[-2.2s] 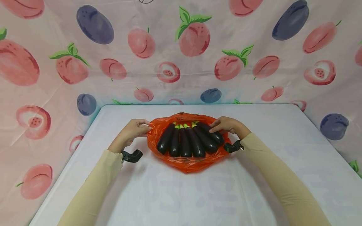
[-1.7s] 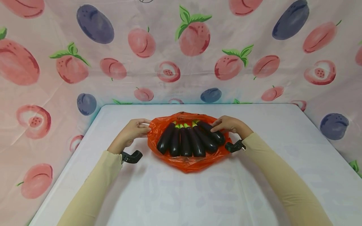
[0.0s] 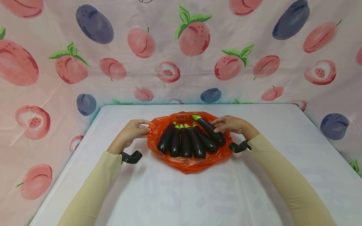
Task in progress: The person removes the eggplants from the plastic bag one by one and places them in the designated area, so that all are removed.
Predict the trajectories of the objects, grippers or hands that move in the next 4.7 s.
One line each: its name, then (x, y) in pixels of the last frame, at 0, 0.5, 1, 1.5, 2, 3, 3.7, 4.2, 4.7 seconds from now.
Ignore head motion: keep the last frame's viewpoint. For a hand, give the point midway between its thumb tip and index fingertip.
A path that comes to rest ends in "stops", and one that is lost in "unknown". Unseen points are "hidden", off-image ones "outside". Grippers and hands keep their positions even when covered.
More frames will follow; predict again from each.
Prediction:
dark purple eggplant: (211, 130) (212, 126) (213, 124) (216, 120) (222, 118) (231, 114) (237, 113) (243, 114) (246, 116)
right hand: (213, 128) (214, 124) (215, 121) (219, 119) (225, 118) (234, 114) (240, 113) (246, 113) (249, 116)

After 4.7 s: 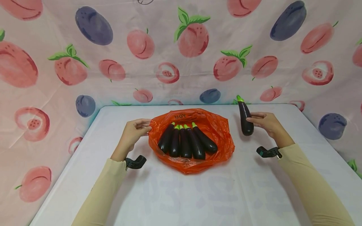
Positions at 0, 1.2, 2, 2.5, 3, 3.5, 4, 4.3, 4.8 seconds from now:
dark purple eggplant: (245, 116) (245, 121) (243, 122) stops

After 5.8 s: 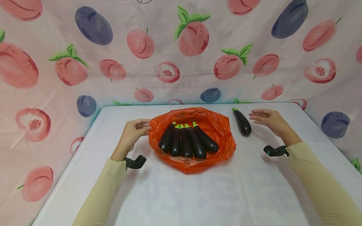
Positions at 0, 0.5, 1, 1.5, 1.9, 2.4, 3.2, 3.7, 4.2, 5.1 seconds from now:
right hand: (251, 114) (245, 115) (236, 117) (227, 119) (219, 121) (211, 123) (204, 126) (204, 128) (204, 132) (203, 132)

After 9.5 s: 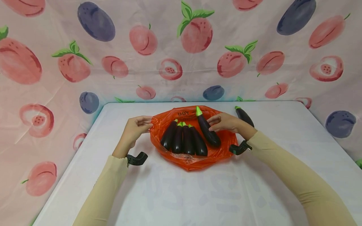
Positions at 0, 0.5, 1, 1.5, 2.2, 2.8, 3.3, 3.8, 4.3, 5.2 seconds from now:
dark purple eggplant: (207, 129) (205, 134) (206, 134) (206, 134) (205, 133) (206, 126) (207, 119) (213, 115) (226, 109) (249, 107)
right hand: (209, 126) (207, 130) (208, 130) (207, 130) (207, 131) (209, 124) (210, 118) (216, 113) (228, 108) (252, 106)

